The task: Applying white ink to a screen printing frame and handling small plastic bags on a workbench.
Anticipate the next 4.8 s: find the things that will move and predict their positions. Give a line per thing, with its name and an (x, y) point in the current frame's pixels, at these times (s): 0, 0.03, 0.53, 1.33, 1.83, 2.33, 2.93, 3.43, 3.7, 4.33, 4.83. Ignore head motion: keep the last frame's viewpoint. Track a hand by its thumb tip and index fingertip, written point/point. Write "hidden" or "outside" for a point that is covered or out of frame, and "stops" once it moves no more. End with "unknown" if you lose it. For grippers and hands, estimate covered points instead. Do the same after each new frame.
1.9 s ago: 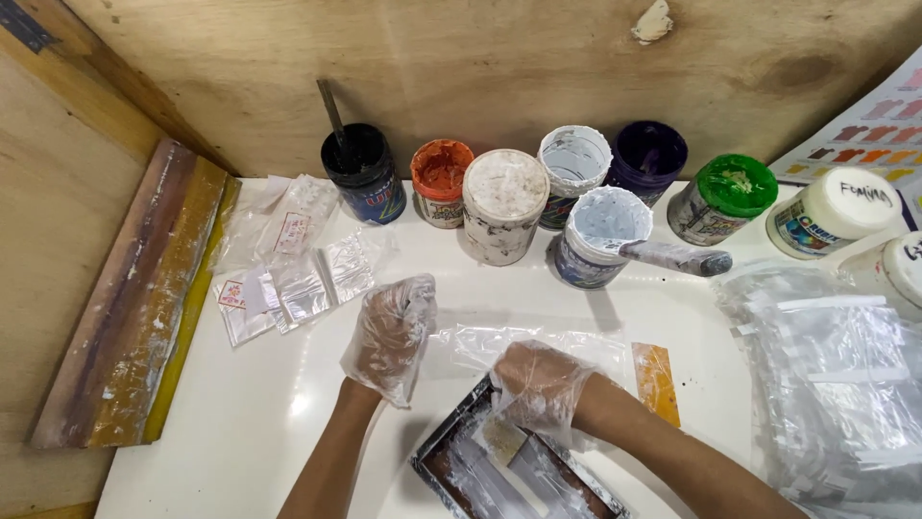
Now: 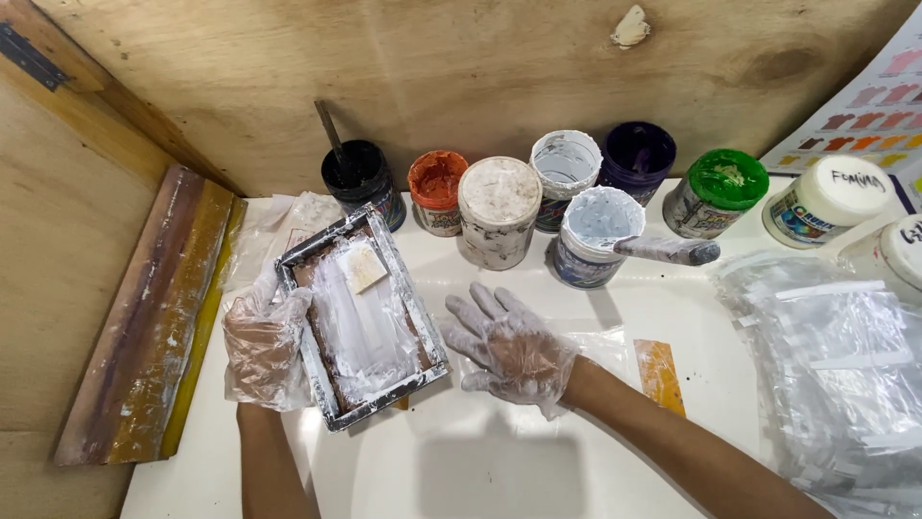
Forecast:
small black screen printing frame: (360, 316) (360, 316) (356, 313) (387, 320) (398, 328) (464, 364) (465, 369) (463, 368) (443, 364) (363, 341) (333, 328)
small ink-stained squeegee: (362, 268) (361, 267) (353, 263) (391, 273) (405, 278) (473, 315) (479, 303) (488, 277) (489, 265) (491, 261) (436, 356)
left hand: (355, 312)/(337, 261) (355, 312)/(336, 261) (353, 313)/(336, 267) (381, 316)/(366, 274) (389, 320)/(373, 282) (438, 340)/(420, 304) (418, 311)/(420, 297) (416, 307)/(410, 287) (395, 306)/(385, 283) (331, 300)/(313, 270) (311, 316)/(294, 288)
right hand: (463, 391)/(445, 331) (462, 395)/(443, 333) (473, 389)/(457, 325) (588, 363)/(602, 351) (588, 314)/(548, 293) (474, 340)/(489, 315) (484, 312)/(496, 313) (505, 264)/(500, 263) (506, 271)/(502, 261) (500, 261)/(494, 258) (436, 344)/(430, 347)

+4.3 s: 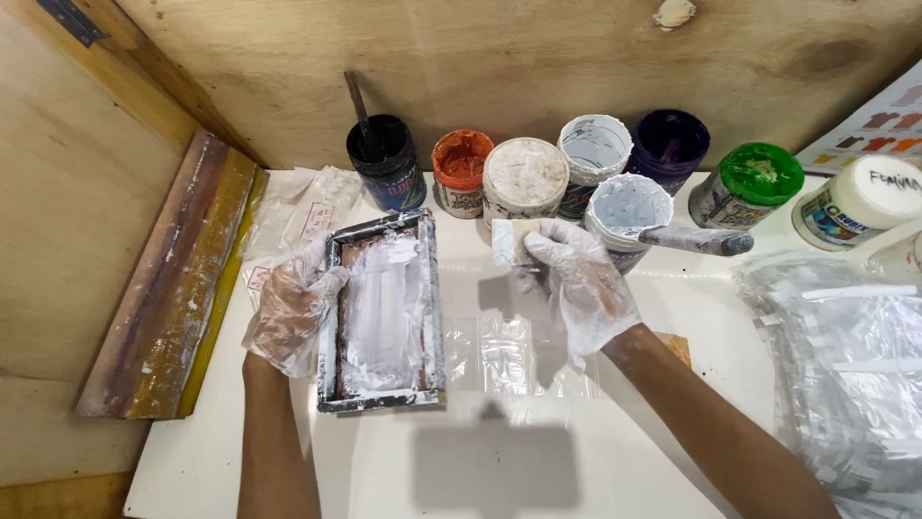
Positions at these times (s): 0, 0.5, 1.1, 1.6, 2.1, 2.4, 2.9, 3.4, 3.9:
small black screen printing frame: (382, 313) (352, 299) (358, 306) (364, 309) (416, 340) (427, 353) (427, 354) (426, 356) (434, 360)
small ink-stained squeegee: (514, 241) (452, 333) (458, 336) (520, 285) (500, 259) (459, 269) (448, 291) (433, 293) (431, 305)
left hand: (352, 270)/(336, 240) (331, 286)/(315, 257) (344, 294)/(333, 268) (355, 293)/(347, 272) (396, 309)/(388, 289) (396, 309)/(391, 298) (394, 337)/(387, 326) (389, 305)/(374, 286) (414, 282)/(386, 273)
right hand: (525, 241)/(518, 238) (455, 320)/(449, 323) (461, 323)/(454, 325) (531, 272)/(515, 277) (511, 255)/(498, 248) (456, 260)/(453, 259) (453, 275)/(446, 280) (442, 300)/(436, 312) (447, 314)/(431, 315)

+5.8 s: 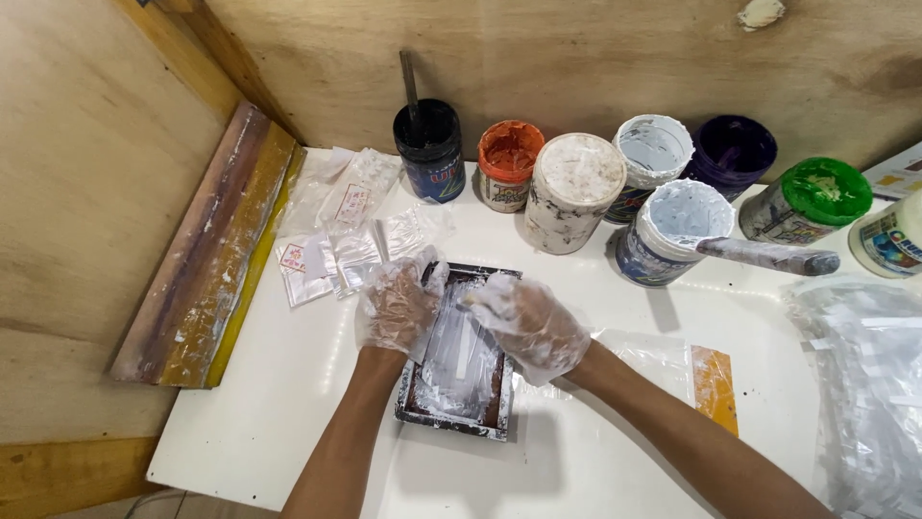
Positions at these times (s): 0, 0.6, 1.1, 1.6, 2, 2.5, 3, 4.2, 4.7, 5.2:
small black screen printing frame: (461, 350) (465, 349) (462, 358) (463, 353) (394, 312) (374, 306) (421, 327) (404, 310) (497, 353) (502, 352)
small ink-stained squeegee: (470, 300) (453, 387) (541, 288) (564, 288) (559, 289) (563, 279) (583, 266) (566, 284) (547, 290) (545, 295)
left hand: (400, 275)/(411, 272) (415, 280)/(424, 264) (450, 285)/(424, 269) (438, 266)/(411, 256) (359, 254)/(350, 248) (328, 254)/(319, 247) (391, 252)/(377, 246) (369, 252)/(357, 248) (470, 273)/(455, 266) (480, 283)/(470, 266)
right hand: (480, 306)/(481, 315) (457, 390)/(461, 391) (552, 282)/(554, 275) (574, 284)/(573, 279) (570, 282)/(569, 275) (581, 282)/(578, 277) (592, 253)/(579, 254) (542, 285)/(529, 301) (540, 271)/(535, 268) (542, 280)/(543, 286)

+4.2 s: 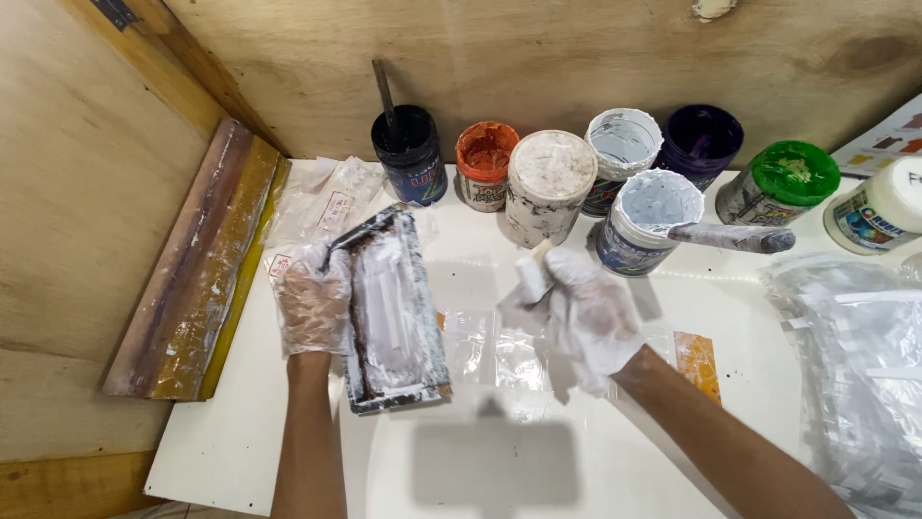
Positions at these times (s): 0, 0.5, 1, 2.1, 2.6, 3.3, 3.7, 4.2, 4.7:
small black screen printing frame: (389, 308) (482, 345) (490, 345) stops
small ink-stained squeegee: (536, 272) (521, 280) (521, 285) (493, 302) (492, 357) (550, 288) (565, 284) (564, 286) (528, 309)
left hand: (352, 254)/(340, 251) (451, 269)/(437, 263) (465, 279)/(455, 263) (464, 272)/(431, 256) (466, 281)/(442, 259) (466, 263)/(435, 251) (440, 260)/(423, 259) (466, 280)/(435, 281) (471, 276)/(446, 295)
right hand: (513, 274)/(501, 291) (512, 262)/(509, 259) (516, 271)/(519, 277) (502, 313)/(499, 318) (508, 377)/(493, 383) (562, 282)/(557, 279) (577, 263)/(574, 280) (574, 283)/(574, 289) (527, 303)/(523, 318)

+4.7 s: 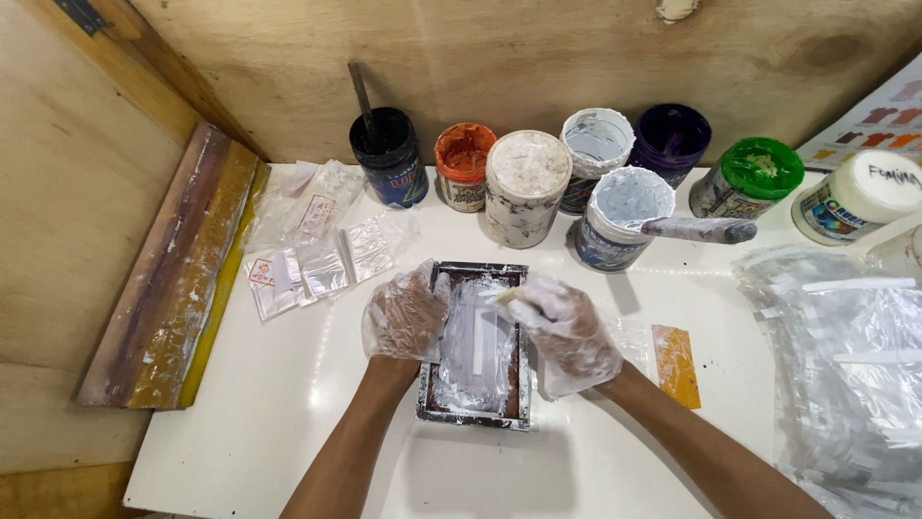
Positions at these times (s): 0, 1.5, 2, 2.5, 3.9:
small black screen printing frame: (475, 345) (476, 345) (466, 327) (382, 294) (368, 286)
small ink-stained squeegee: (506, 303) (552, 275) (556, 275) (556, 278) (459, 318)
left hand: (452, 273)/(428, 292) (454, 277)/(429, 297) (431, 270)/(419, 282) (320, 282)/(318, 285) (320, 252)/(313, 257)
right hand: (504, 297)/(501, 312) (497, 298)/(503, 308) (532, 270)/(536, 274) (556, 272)/(564, 264) (461, 301)/(455, 307)

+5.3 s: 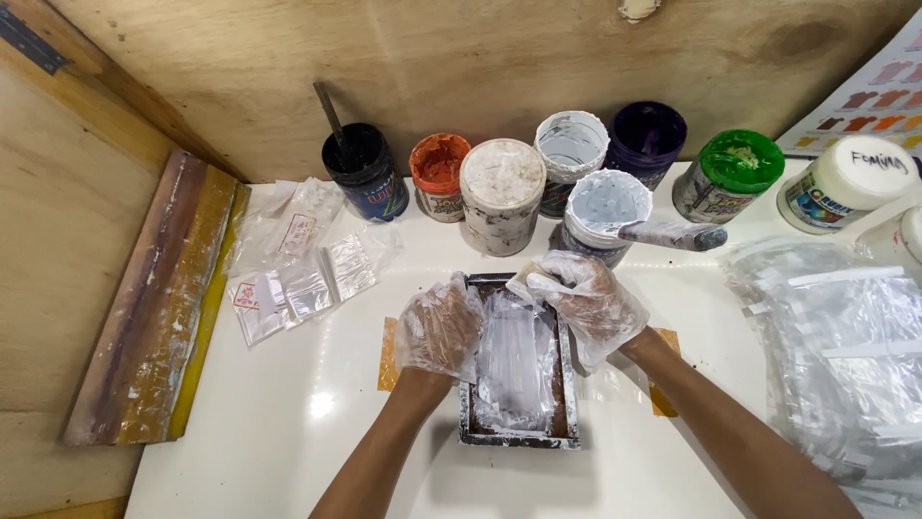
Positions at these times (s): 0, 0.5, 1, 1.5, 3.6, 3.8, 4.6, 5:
small ink-stained squeegee: (527, 284) (522, 294) (517, 299) (519, 305) (506, 326) (503, 338) (539, 363) (593, 307)
left hand: (468, 302)/(456, 298) (471, 299)/(459, 302) (476, 309)/(462, 317) (464, 304)/(457, 307) (467, 297)/(465, 275) (481, 309)/(468, 278) (470, 289)/(458, 280) (451, 289)/(438, 305)
right hand: (517, 279)/(520, 278) (503, 291)/(521, 304) (508, 293)/(522, 302) (526, 320)/(529, 333) (527, 329)/(507, 332) (531, 344)/(525, 340) (537, 384)/(533, 387) (603, 297)/(599, 292)

